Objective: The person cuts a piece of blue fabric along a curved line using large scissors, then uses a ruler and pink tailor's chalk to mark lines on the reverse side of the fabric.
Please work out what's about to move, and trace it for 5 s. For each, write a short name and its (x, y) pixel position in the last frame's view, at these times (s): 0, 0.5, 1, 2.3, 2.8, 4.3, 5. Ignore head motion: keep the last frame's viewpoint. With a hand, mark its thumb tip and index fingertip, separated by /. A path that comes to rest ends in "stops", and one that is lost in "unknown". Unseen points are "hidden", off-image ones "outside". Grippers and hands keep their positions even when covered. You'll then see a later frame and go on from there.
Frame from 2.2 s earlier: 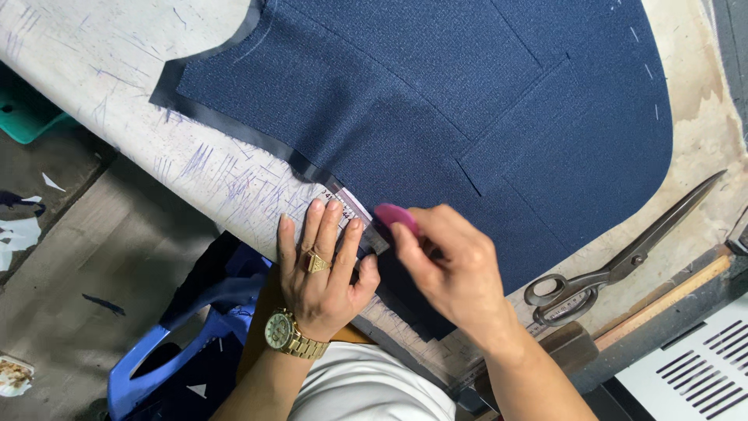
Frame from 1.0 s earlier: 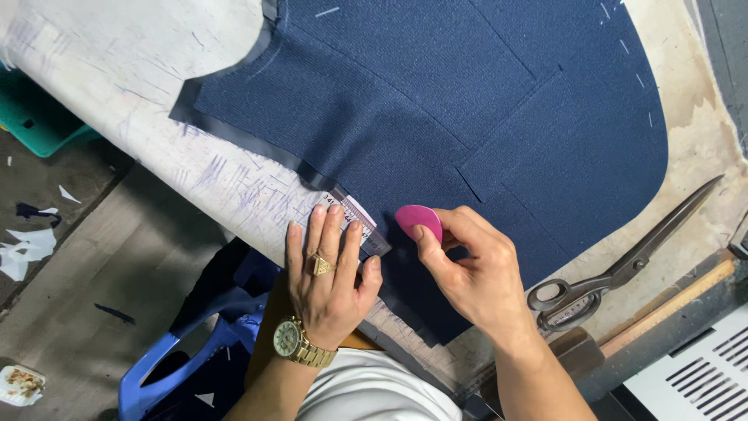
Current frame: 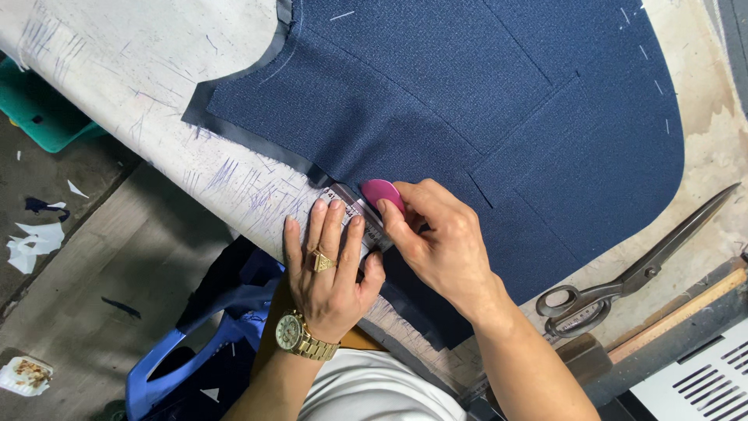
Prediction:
pink tailor's chalk: (381, 195) (381, 194) (360, 186) (403, 183) (383, 129) (277, 141) (318, 115)
small clear ruler: (356, 216) (355, 216) (344, 205) (245, 186) (264, 159) (248, 153) (225, 142)
left hand: (373, 253)/(360, 217) (373, 252)/(359, 216) (377, 251)/(359, 218) (245, 194)/(251, 195) (263, 157)/(262, 174) (263, 158)/(264, 176) (225, 140)/(228, 156)
right hand: (383, 205)/(381, 192) (382, 204)/(381, 191) (360, 200)/(357, 187) (404, 192)/(400, 185) (383, 140)/(381, 127) (291, 157)/(280, 136) (321, 136)/(321, 116)

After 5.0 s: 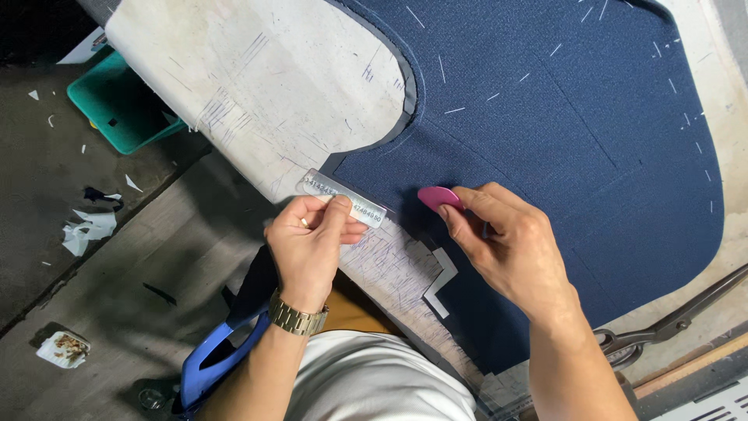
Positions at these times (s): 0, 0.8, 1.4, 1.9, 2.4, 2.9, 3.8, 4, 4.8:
pink tailor's chalk: (438, 198) (391, 191) (381, 197) (410, 192) (390, 185) (323, 163) (477, 337) (405, 321) (424, 215)
small clear ruler: (344, 199) (340, 198) (339, 198) (329, 192) (327, 191) (308, 178) (307, 202) (310, 98) (331, 81)
left hand: (345, 198)/(343, 209) (346, 197)/(344, 209) (344, 197)/(345, 209) (330, 190)/(330, 201) (330, 190)/(330, 200) (332, 189)/(335, 199) (295, 203)/(295, 199) (290, 111)/(293, 98) (410, 220)/(431, 197)
right hand: (440, 214)/(440, 198) (392, 205)/(391, 189) (387, 213)/(383, 195) (413, 207)/(414, 192) (391, 199)/(390, 186) (332, 178)/(330, 160) (483, 346)/(469, 329) (414, 332)/(399, 326) (409, 257)/(401, 262)

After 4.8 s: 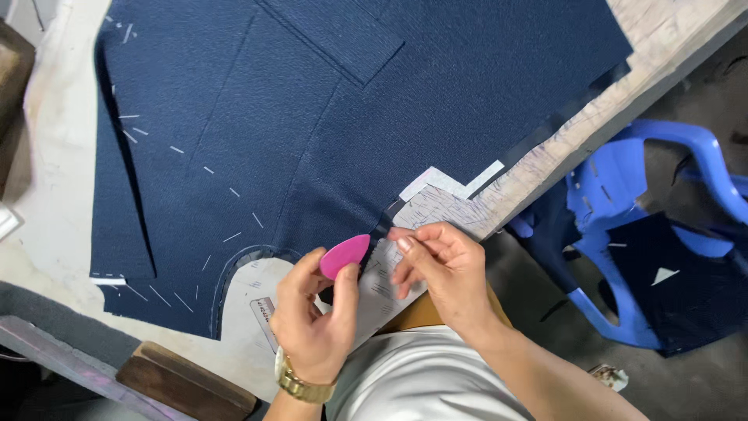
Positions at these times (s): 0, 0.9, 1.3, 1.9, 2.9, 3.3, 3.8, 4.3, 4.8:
pink tailor's chalk: (345, 255) (379, 226) (365, 237) (354, 240) (366, 229) (360, 237) (378, 211) (371, 219) (364, 226)
left hand: (349, 268)/(323, 256) (372, 245)/(366, 230) (360, 253)/(351, 241) (348, 260)/(342, 249) (347, 248)/(357, 232) (348, 253)/(342, 244) (370, 224)/(367, 204) (374, 220)/(384, 202) (372, 222)/(386, 203)
right hand: (402, 243)/(411, 246) (394, 228)/(410, 235) (393, 228)/(409, 233) (381, 244)/(397, 247) (379, 245)/(381, 260) (403, 231)/(415, 244) (400, 227)/(418, 241) (412, 211)/(420, 231) (409, 209)/(419, 228)

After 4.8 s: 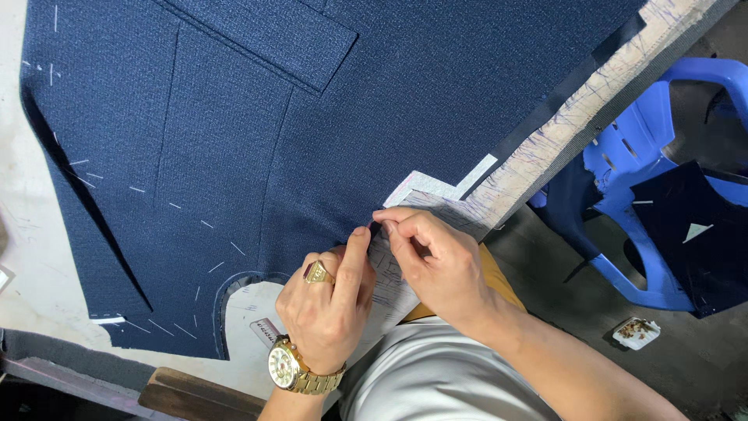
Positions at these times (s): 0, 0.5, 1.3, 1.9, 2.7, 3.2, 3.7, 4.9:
pink tailor's chalk: (339, 258) (333, 265) (363, 243) (123, 325) outside hidden outside (455, 251)
left hand: (350, 249)/(360, 229) (334, 275)/(318, 266) (351, 261)/(347, 248) (154, 315)/(103, 378) unknown
right hand: (391, 227)/(402, 248) (396, 254)/(408, 268) (379, 246)/(403, 256) (355, 356)/(361, 359) outside outside outside (482, 215)/(463, 191)

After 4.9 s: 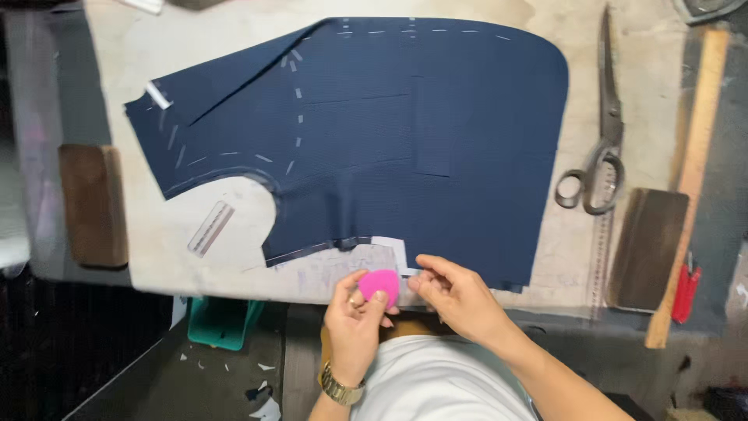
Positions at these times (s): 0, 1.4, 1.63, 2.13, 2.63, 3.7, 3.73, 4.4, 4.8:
pink tailor's chalk: (379, 287) (505, 280) (498, 283) (469, 296) (423, 310) hidden hidden hidden hidden
small clear ruler: (210, 228) (378, 294) (303, 282) (217, 242) (216, 226) stops
left hand: (379, 291)/(364, 271) (367, 288)/(368, 268) (290, 286)/(279, 266) (199, 239)/(190, 230) (257, 252)/(263, 245) unknown
right hand: (413, 281)/(412, 267) (511, 280)/(503, 279) (507, 282)/(499, 281) (476, 296)/(467, 297) (429, 311)/(419, 304) (470, 271)/(467, 268) (468, 279)/(466, 275) (479, 300)/(477, 295) (512, 253)/(511, 246)

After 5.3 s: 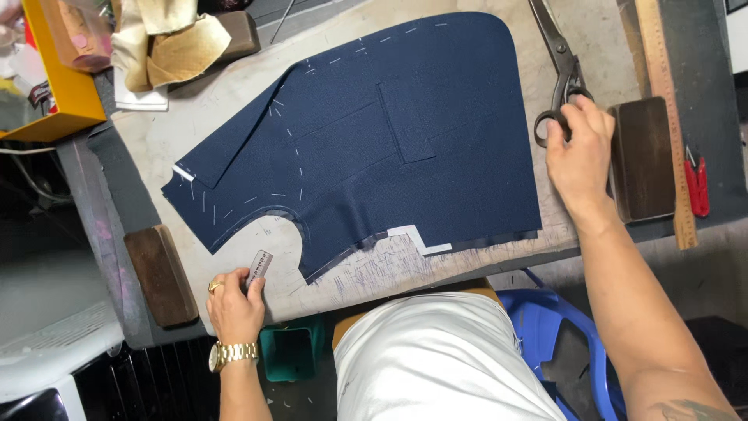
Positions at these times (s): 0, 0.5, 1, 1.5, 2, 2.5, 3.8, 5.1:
small clear ruler: (258, 269) (229, 220) (226, 154) (192, 264) (162, 196) (158, 145) stops
large metal scissors: (567, 68) (564, 71) (535, 86) (535, 86) (531, 81) (545, 61) (281, 364) (262, 323)
dark brown rectangular weight block: (643, 159) (643, 159) (643, 137) (569, 150) (472, 218) stops
left hand: (260, 280)/(246, 271) (226, 239)/(227, 225) (216, 176)/(218, 162) (190, 266)/(188, 257) (157, 195)/(158, 193) (174, 271)/(135, 258) (286, 265)/(292, 268) (292, 278)/(303, 280)
right hand: (552, 126)/(558, 113) (559, 116)/(559, 96) (604, 162)/(618, 145) (545, 182)/(575, 168) (521, 142)/(527, 132) (534, 114)/(545, 92) (249, 396)/(256, 387) (221, 343)/(234, 330)

